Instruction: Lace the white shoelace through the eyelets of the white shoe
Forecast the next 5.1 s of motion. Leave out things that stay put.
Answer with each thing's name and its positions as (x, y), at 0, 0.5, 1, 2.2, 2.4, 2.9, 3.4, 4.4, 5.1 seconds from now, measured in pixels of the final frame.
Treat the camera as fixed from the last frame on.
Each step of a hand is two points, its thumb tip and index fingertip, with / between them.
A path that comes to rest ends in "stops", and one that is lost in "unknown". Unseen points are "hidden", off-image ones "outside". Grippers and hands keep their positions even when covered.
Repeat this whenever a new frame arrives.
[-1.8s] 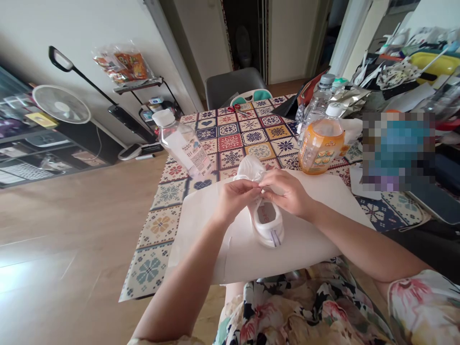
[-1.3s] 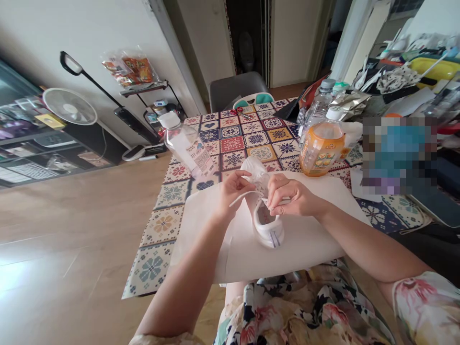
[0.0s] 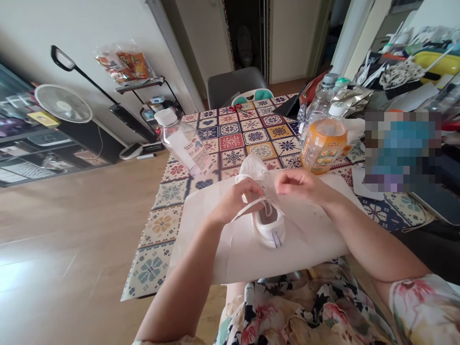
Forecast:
white shoelace: (260, 199) (264, 199) (260, 190) (267, 187) (263, 192) (264, 192) (260, 184) (260, 192) (262, 185)
left hand: (265, 205)/(262, 200) (266, 204)/(261, 200) (257, 191)/(254, 202) (273, 199)/(267, 198) (272, 195)/(266, 194) (270, 192)/(266, 190) (226, 163)/(225, 173) (249, 204)/(247, 207) (262, 193)/(260, 195)
right hand: (280, 194)/(284, 199) (273, 200)/(273, 198) (271, 195)/(276, 199) (269, 188)/(273, 194) (268, 190)/(270, 190) (267, 197)/(267, 196) (300, 159)/(298, 167) (278, 197)/(282, 200) (271, 185)/(268, 185)

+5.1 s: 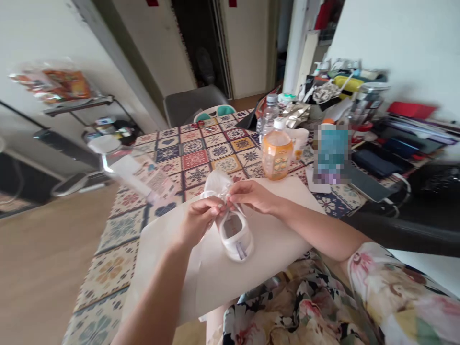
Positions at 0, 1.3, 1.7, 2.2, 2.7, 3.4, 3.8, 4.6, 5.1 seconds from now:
white shoelace: (224, 201) (223, 201) (225, 205) (223, 206) (222, 203) (226, 211) (227, 210) (231, 203) (227, 209)
right hand: (231, 200)/(230, 200) (227, 208)/(224, 201) (227, 206)/(227, 207) (223, 209)/(228, 209) (224, 228)/(236, 228) (225, 208)/(225, 210) (226, 209)/(233, 209) (258, 158)/(260, 169) (238, 214)/(237, 210)

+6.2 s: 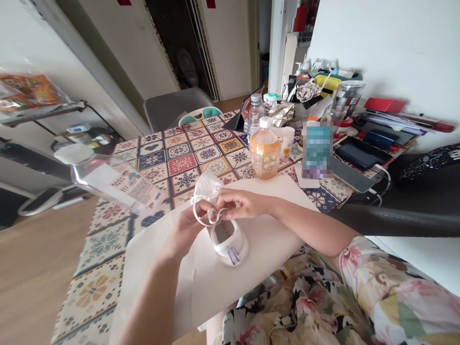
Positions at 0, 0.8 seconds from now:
left hand: (217, 213)/(212, 219) (140, 209)/(159, 218)
right hand: (221, 221)/(222, 217) (247, 163)/(251, 174)

